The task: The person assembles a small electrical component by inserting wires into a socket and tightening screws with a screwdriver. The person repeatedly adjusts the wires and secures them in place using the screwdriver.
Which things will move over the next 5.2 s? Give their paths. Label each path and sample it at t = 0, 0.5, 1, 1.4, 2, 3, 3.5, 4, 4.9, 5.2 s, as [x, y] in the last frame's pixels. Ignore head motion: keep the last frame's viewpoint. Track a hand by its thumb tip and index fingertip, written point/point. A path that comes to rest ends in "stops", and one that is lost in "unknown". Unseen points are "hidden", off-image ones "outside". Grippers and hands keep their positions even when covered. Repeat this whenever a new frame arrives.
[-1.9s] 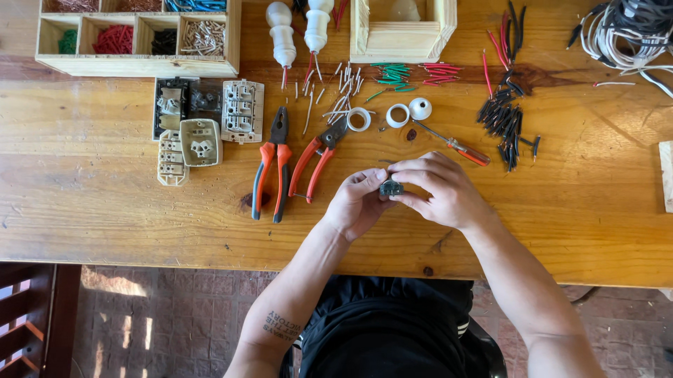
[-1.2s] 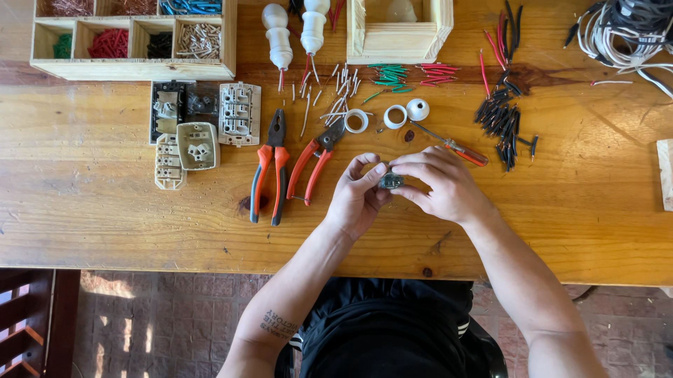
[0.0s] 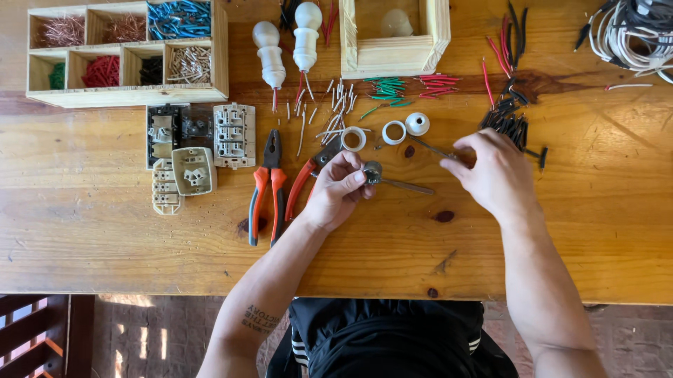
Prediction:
orange-handled screwdriver: [450, 156] [442, 174] [434, 180] [430, 179] [429, 179] [427, 176] stops
right hand: [443, 162]/[453, 150] [444, 183]/[450, 166] [438, 188]/[442, 173] [434, 185]/[437, 172] [434, 185]/[438, 172] [430, 185]/[436, 170] [430, 179]/[429, 167] [433, 176]/[431, 165] [431, 178]/[425, 166] [431, 181]/[426, 168]

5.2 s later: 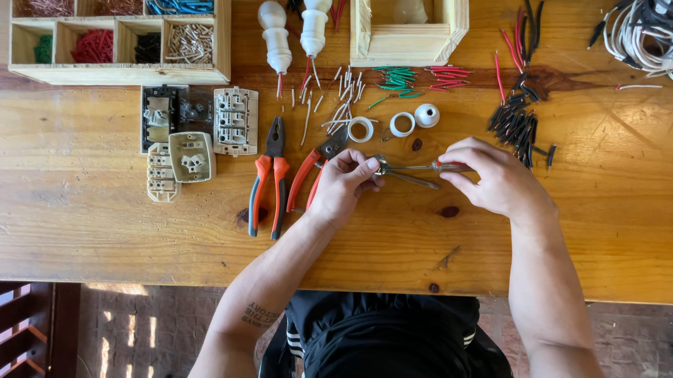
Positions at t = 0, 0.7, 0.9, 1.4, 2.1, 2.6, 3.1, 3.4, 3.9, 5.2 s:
orange-handled screwdriver: [436, 167] [436, 169] [436, 167] [437, 174] [438, 174] [438, 174] [433, 176] [433, 176] [456, 165] [415, 156]
left hand: [374, 162]/[367, 167] [377, 164]/[369, 169] [375, 164]/[367, 168] [376, 164]/[368, 166] [378, 165]/[370, 168] [380, 167]/[373, 169] [380, 167]/[373, 169] [378, 165]/[372, 168] [359, 166]/[362, 158] [366, 160]/[370, 151]
right hand: [442, 176]/[437, 163] [439, 173]/[436, 164] [438, 178]/[437, 164] [438, 182]/[438, 167] [436, 184]/[440, 170] [437, 181]/[439, 173] [433, 182]/[433, 173] [434, 177]/[433, 178] [452, 177]/[452, 161] [420, 182]/[417, 173]

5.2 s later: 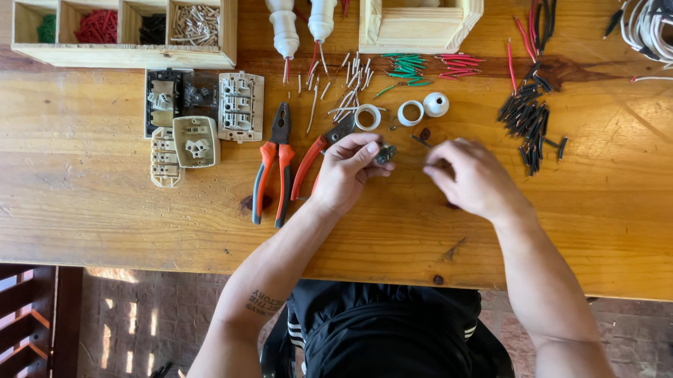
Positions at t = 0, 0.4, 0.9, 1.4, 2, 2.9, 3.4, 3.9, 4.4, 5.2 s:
orange-handled screwdriver: [423, 144] [423, 144] [423, 144] [423, 144] [423, 144] [423, 144] [423, 144] [458, 154] [445, 167] [439, 167]
thin metal tweezers: hidden [411, 162] [413, 164] [409, 162] [413, 161] [409, 162] [416, 169] [422, 175] stops
right hand: [429, 170]/[426, 162] [423, 169]/[413, 160] [415, 166]/[412, 160] [417, 164]/[412, 161] [424, 163]/[414, 160] [423, 162]/[414, 160] [424, 173]/[420, 163] [460, 163]/[461, 151] [446, 177]/[451, 161] [436, 175]/[433, 161]

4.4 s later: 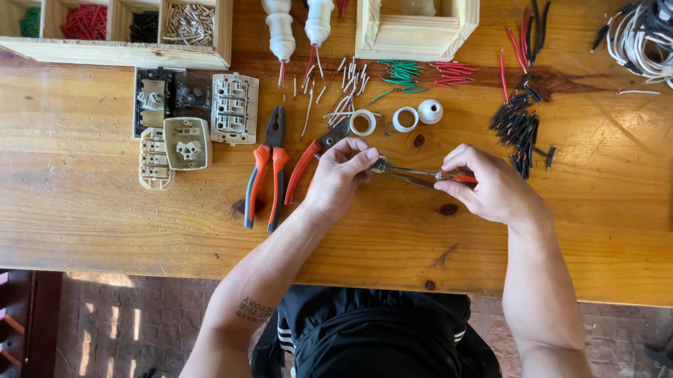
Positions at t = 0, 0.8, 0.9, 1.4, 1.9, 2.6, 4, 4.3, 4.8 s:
orange-handled screwdriver: [440, 174] [434, 173] [433, 170] [434, 168] [437, 170] [441, 171] [450, 173] [454, 174] [468, 176]
left hand: [374, 150]/[367, 149] [372, 153]/[369, 150] [372, 153]/[368, 151] [376, 155]/[371, 156] [375, 156]/[370, 159] stops
right hand: [439, 185]/[445, 168] [431, 182]/[428, 168] [431, 178]/[427, 166] [435, 175]/[430, 166] [432, 179]/[432, 165] [437, 177]/[435, 167] [438, 177]/[439, 172] [437, 177]/[439, 173] [439, 184]/[443, 169]

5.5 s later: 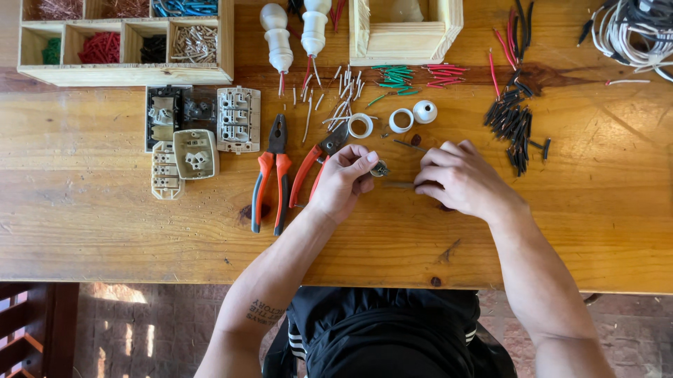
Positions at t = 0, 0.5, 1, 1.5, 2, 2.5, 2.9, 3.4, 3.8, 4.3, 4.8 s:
small metal lamp socket core: [379, 168] [379, 167] [379, 162] [380, 161] [381, 162] [367, 153] [371, 152] [372, 152] [378, 159] stops
orange-handled screwdriver: [415, 147] [415, 147] [415, 147] [415, 147] [415, 147] [415, 147] [424, 150] [433, 154] [437, 156] stops
thin metal tweezers: [403, 185] [415, 177] [408, 171] [405, 173] [398, 174] [395, 174] [409, 182] stops
left hand: [375, 154]/[369, 157] [378, 155]/[370, 155] [374, 156]/[367, 156] [374, 156]/[367, 156] [376, 156]/[367, 156] [358, 146]/[354, 148] [361, 150]/[357, 149] [362, 152]/[357, 148] [369, 155]/[366, 154] [373, 156]/[368, 156] [375, 158]/[368, 158]
right hand: [420, 193]/[422, 185] [427, 173]/[420, 173] [408, 169]/[407, 174] [407, 171]/[406, 174] [403, 176]/[402, 177] [407, 175]/[407, 172] [427, 167]/[433, 146] [432, 167]/[429, 151] [431, 168]/[424, 160] [433, 176]/[424, 157] [433, 173]/[431, 160]

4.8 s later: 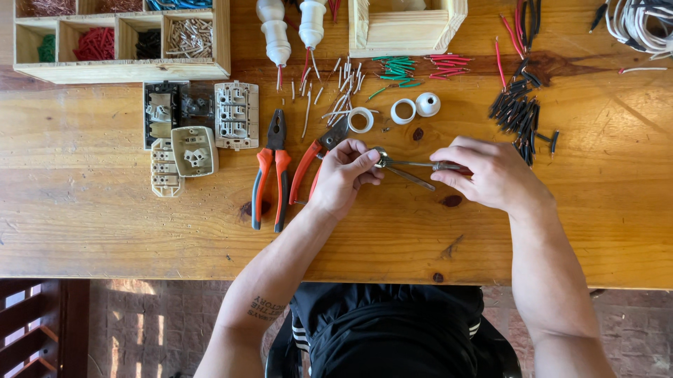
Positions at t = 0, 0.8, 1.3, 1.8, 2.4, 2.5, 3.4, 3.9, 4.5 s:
small metal lamp socket core: [381, 158] [383, 160] [383, 161] [384, 161] [397, 151] [398, 153] [388, 153] stops
orange-handled screwdriver: [436, 165] [440, 173] [440, 174] [444, 185] [510, 182] [491, 176] [444, 161] [451, 162] [449, 166]
left hand: [376, 154]/[368, 155] [378, 155]/[369, 155] [378, 156]/[370, 156] [380, 156]/[371, 156] [392, 142]/[383, 143] [393, 146]/[383, 145] [385, 149]/[378, 149] stops
right hand: [435, 170]/[434, 157] [438, 166]/[442, 167] [436, 169]/[439, 163] [438, 165]/[441, 168] [448, 163]/[448, 151] [447, 164]/[447, 159] [437, 168]/[439, 156] stops

